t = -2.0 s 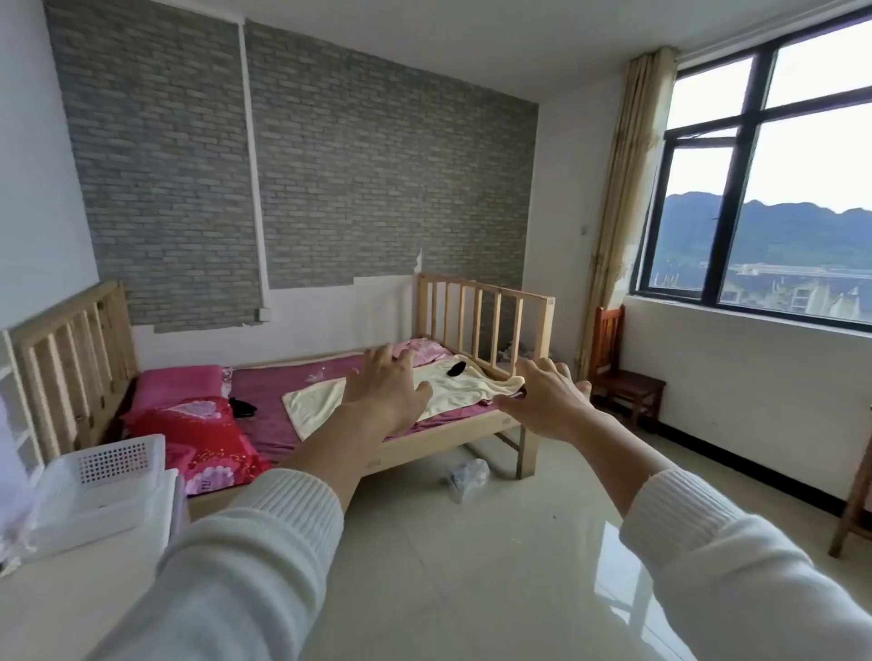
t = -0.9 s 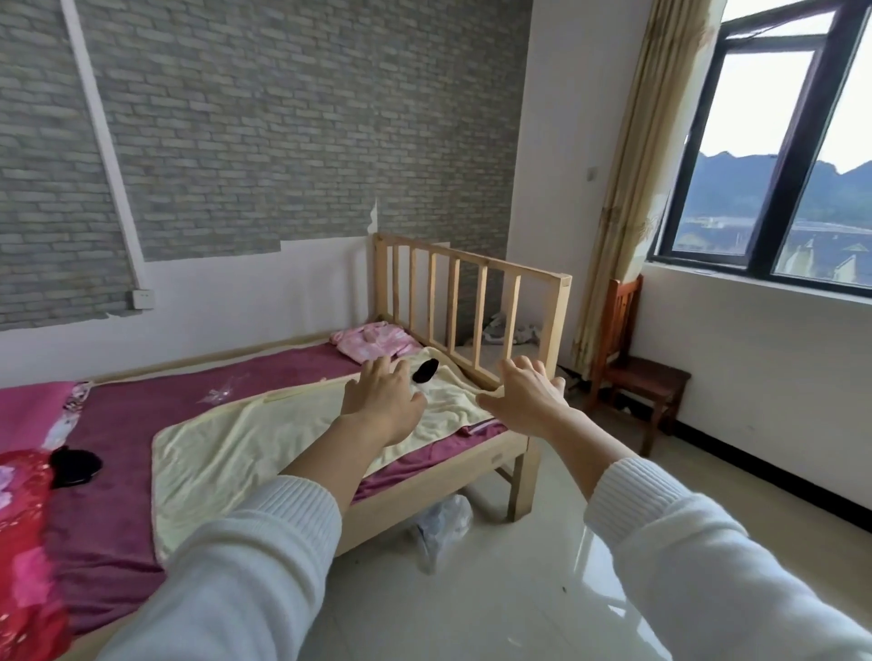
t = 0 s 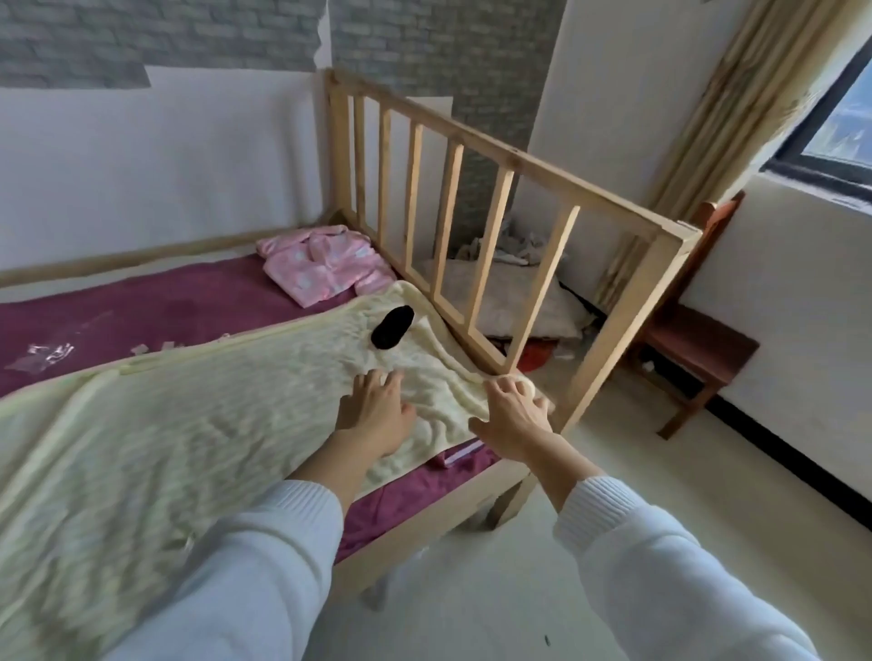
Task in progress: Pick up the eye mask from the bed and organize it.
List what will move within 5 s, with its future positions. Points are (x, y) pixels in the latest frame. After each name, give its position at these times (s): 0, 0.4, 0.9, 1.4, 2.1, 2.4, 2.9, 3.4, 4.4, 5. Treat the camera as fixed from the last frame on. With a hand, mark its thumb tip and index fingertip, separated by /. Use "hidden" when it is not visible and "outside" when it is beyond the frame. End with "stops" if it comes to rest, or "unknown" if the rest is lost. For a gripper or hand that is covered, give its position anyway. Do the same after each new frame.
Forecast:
pink and black eye mask: (392, 327) (392, 327) (392, 327) (390, 319) (360, 253) (346, 229) (344, 200) (348, 212) (338, 206) (350, 213)
left hand: (409, 399)/(400, 374) (373, 350)/(368, 344) (370, 342)/(364, 339) (380, 331)/(383, 336) (343, 231)/(355, 252) (329, 206)/(332, 226) (334, 198)/(334, 195) (349, 215)/(345, 216) (333, 212)/(330, 208) (348, 227)/(333, 232)
right hand: (468, 418)/(483, 385) (418, 357)/(428, 342) (405, 341)/(412, 333) (400, 322)/(399, 324) (376, 258)/(376, 256) (366, 218)/(366, 211) (358, 196)/(364, 214) (356, 213)/(358, 217) (380, 239)/(401, 242) (386, 175)/(377, 172)

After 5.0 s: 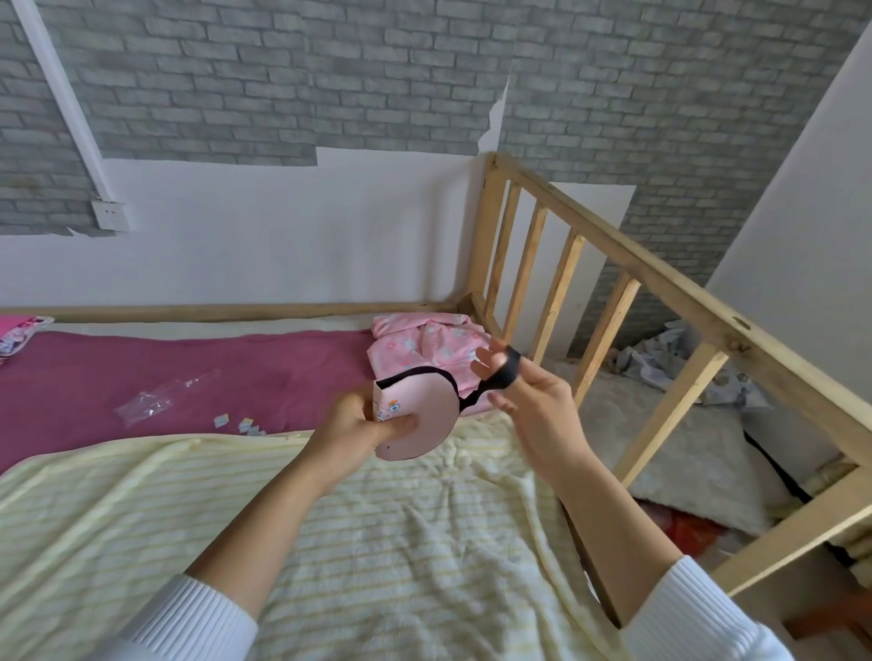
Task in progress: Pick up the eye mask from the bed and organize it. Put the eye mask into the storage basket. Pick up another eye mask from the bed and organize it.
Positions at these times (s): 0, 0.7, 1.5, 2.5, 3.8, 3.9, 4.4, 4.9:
pink and black eye mask: (417, 412) (452, 409) (138, 634) hidden hidden hidden hidden hidden
left hand: (416, 419)/(397, 412) (438, 402)/(437, 408) (57, 618)/(74, 630) unknown
right hand: (488, 365)/(480, 348) (454, 404)/(477, 415) (175, 581)/(169, 592) unknown

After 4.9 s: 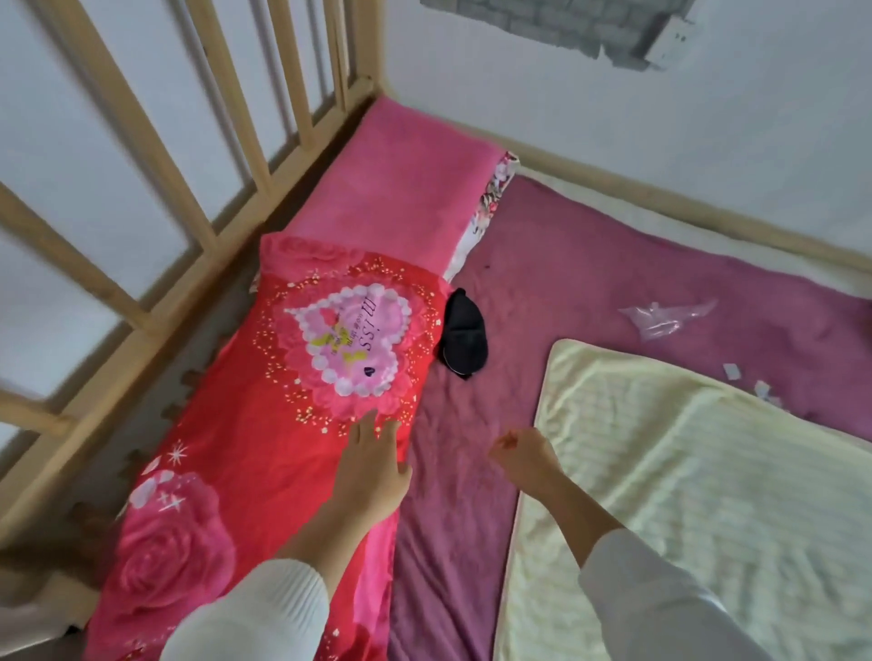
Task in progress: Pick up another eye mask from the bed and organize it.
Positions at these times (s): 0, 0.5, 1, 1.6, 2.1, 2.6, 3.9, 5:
purple and black eye mask: (462, 334) (462, 334) (469, 323) (450, 361) (444, 530) outside hidden hidden
left hand: (402, 458)/(393, 415) (407, 374)/(405, 337) (419, 352)/(405, 332) (430, 328)/(420, 352) (446, 595)/(448, 527) outside unknown
right hand: (500, 452)/(493, 459) (470, 364)/(484, 364) (478, 345)/(471, 334) (496, 353)/(477, 333) (530, 627)/(465, 603) outside unknown

